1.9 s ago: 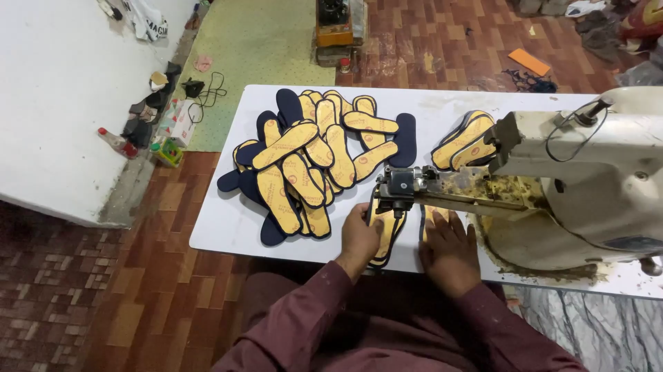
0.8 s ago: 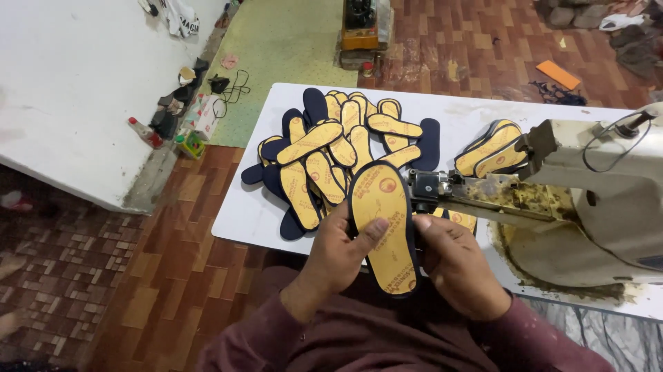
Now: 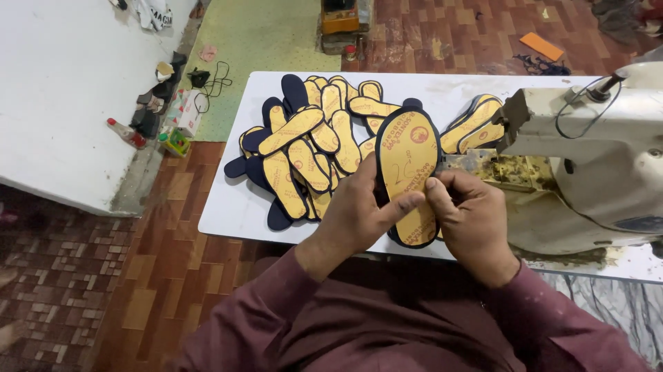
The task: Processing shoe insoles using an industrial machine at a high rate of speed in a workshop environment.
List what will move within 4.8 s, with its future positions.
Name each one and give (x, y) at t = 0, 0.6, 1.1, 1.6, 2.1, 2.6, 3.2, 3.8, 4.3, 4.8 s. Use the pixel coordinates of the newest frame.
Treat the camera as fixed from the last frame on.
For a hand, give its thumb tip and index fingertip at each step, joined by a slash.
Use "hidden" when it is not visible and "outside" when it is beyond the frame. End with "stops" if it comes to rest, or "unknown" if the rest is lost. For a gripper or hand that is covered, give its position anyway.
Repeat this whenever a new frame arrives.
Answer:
yellow insole with navy edge: (410, 178) (412, 166) (414, 163) (410, 145) (398, 128) (377, 146) (383, 160) (405, 200) (409, 165) (387, 147)
left hand: (423, 190)/(393, 172) (409, 163)/(390, 146) (407, 165)/(393, 147) (411, 152)/(398, 148) (400, 139)/(381, 149) (400, 166)/(384, 180) (411, 155)/(414, 154) (412, 180)/(395, 169) (400, 163)/(388, 149) (387, 147)/(376, 157)
right hand: (433, 177)/(425, 186) (395, 234)/(411, 202) (393, 228)/(406, 198) (395, 227)/(409, 204) (396, 227)/(410, 202) (397, 227)/(411, 202) (396, 226)/(410, 198) (399, 233)/(412, 201) (393, 228)/(410, 203) (394, 228)/(410, 205)

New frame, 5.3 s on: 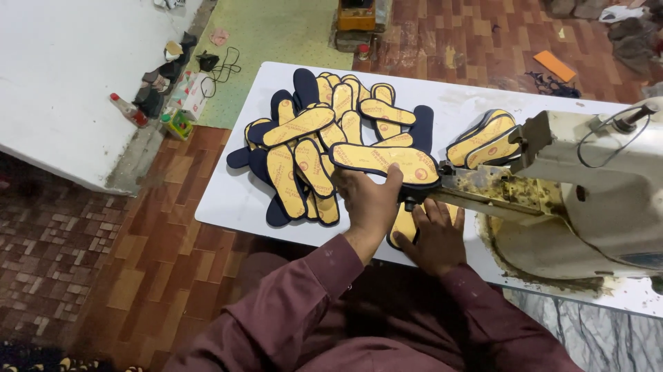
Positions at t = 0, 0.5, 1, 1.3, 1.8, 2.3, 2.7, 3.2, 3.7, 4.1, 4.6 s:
yellow insole with navy edge: (384, 164) (408, 165) (407, 170) (404, 190) (428, 184) (335, 135) stops
yellow insole marked 23: (403, 225) (403, 225) (403, 225) (403, 225) (403, 225) (403, 225) (408, 225) (360, 238) (413, 211) (439, 203) (428, 176)
left hand: (398, 171)/(352, 170) (420, 162)/(417, 146) (422, 163)/(416, 153) (424, 167)/(406, 153) (417, 168)/(394, 151) (342, 126)/(315, 101) (418, 219)/(388, 184) (376, 249)/(365, 224) (419, 198)/(424, 186) (449, 213)/(431, 181) (421, 173)/(406, 154)
right hand: (396, 234)/(416, 210) (399, 235)/(411, 208) (398, 234)/(414, 210) (397, 235)/(414, 212) (392, 232)/(413, 204) (413, 225)/(422, 204) (429, 226)/(431, 204) (385, 243)/(382, 233) (430, 211)/(405, 216) (453, 207)/(444, 220) (416, 236)/(426, 211)

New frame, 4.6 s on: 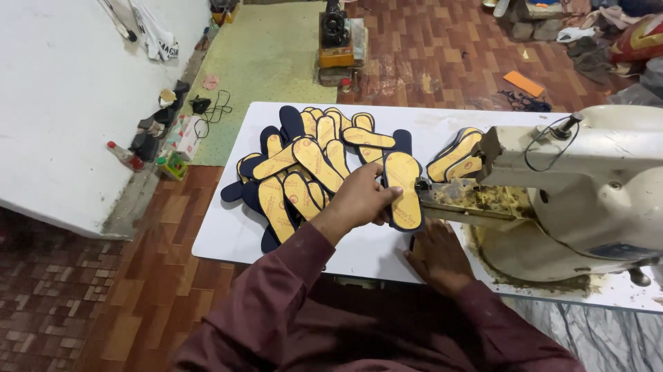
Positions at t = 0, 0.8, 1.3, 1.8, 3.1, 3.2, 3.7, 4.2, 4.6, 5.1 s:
yellow insole marked 23: (404, 191) (397, 169) (373, 179) (384, 189) (384, 173) (376, 176) (374, 183) (388, 189) (396, 219) (386, 171)
left hand: (397, 188)/(384, 173) (394, 173)/(380, 179) (393, 186)/(372, 197) (398, 182)/(402, 177) (389, 182)/(372, 182) (391, 188)/(372, 191) (388, 184)/(311, 165) (403, 179)/(401, 175) (401, 190)/(382, 183) (382, 163)/(382, 169)

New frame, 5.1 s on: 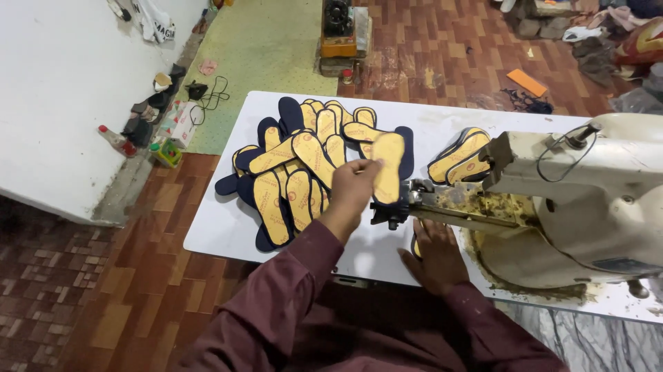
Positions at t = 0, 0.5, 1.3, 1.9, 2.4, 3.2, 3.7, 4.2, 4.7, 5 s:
yellow insole marked 23: (387, 168) (308, 155) (305, 159) (259, 180) (178, 200) hidden hidden hidden hidden hidden
large pile of yellow and navy insoles: (292, 170) (292, 170) (294, 156) (235, 173) (169, 214) (198, 274) stops
small bunch of yellow insoles: hidden hidden hidden (310, 116) (296, 124) (296, 124) (296, 126) (213, 146) hidden hidden
navy insole: (406, 151) (406, 151) (406, 151) (352, 152) (350, 157) (350, 157) (349, 158) (258, 178) hidden hidden
left hand: (386, 161)/(384, 166) (340, 173)/(334, 152) (389, 167)/(394, 152) (328, 177)/(330, 161) (248, 197)/(258, 181) (229, 166)/(247, 150) (360, 146)/(340, 108) (269, 167)/(249, 135) (277, 158)/(275, 132) (436, 170)/(420, 137)
right hand: (400, 252)/(415, 222) (415, 246)/(420, 224) (418, 247)/(424, 225) (416, 247)/(422, 224) (417, 246)/(422, 221) (416, 247)/(422, 223) (417, 249)/(424, 230) stops

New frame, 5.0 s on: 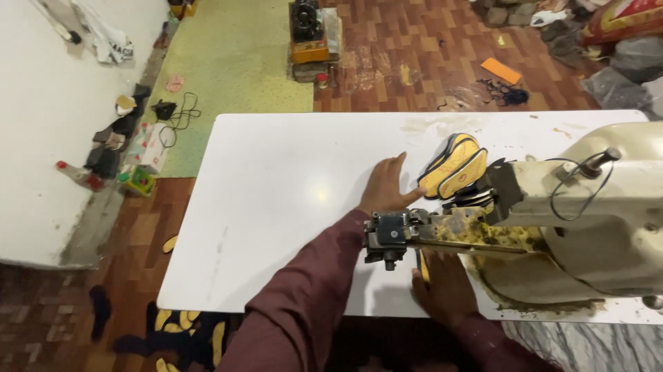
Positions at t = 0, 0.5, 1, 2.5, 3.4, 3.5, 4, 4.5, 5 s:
stack of yellow insoles: (452, 167) (414, 174) (339, 221) (265, 233) stops
short yellow insole with navy edge: hidden (451, 176) (345, 210) (345, 210) (345, 210) (345, 210) (326, 207) (338, 228) (338, 228)
yellow insole with red print: (425, 267) (425, 267) (422, 275) (331, 274) (331, 274) (331, 274) (331, 274) (331, 274) hidden
navy-backed yellow insole marked 25: hidden hidden hidden (448, 171) (378, 194) (372, 193) (321, 225) (294, 248) (321, 299)
left hand: (426, 190)/(405, 153) (398, 197)/(389, 179) (331, 234)/(306, 205) (326, 264)/(331, 242) (318, 251)/(324, 231) (327, 242)/(328, 208) (322, 229)/(327, 226) (300, 269)/(297, 246) (302, 274)/(289, 294)
right hand: (416, 274)/(423, 253) (420, 275)/(424, 253) (411, 251)/(416, 218) (421, 189)/(452, 169) (426, 215)/(401, 205) (404, 231)/(395, 223) (340, 265)/(353, 228) (349, 280)/(345, 274) (343, 250)/(347, 244)

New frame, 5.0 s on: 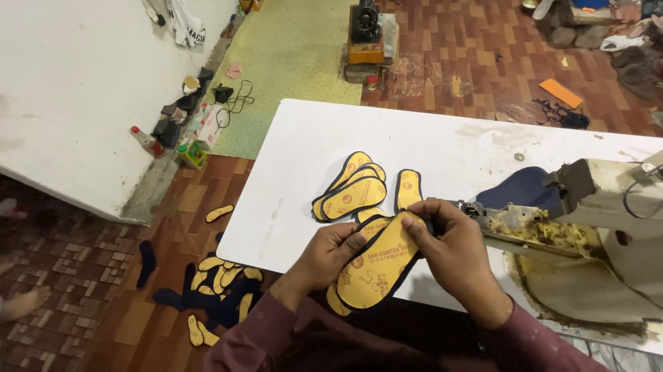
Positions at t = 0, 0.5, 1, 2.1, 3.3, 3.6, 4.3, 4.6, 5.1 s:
navy-backed yellow insole marked 25: (379, 260) (371, 258) (359, 224) (413, 241) (376, 233) (385, 224) (383, 229) (366, 219) (382, 245)
left hand: (366, 235)/(349, 253) (330, 189)/(334, 184) (364, 235)/(364, 226) (414, 264)/(414, 242) (379, 240)/(387, 223) (390, 238)/(392, 220) (386, 233)/(390, 214) (372, 217)/(349, 181) (492, 185)/(484, 159)
right hand: (406, 220)/(408, 216) (430, 256)/(425, 243) (413, 251)/(407, 251) (449, 186)/(442, 218) (404, 255)/(381, 268) (417, 252)/(411, 271) (416, 252)/(407, 272) (425, 269)/(421, 290) (454, 292)/(458, 261)

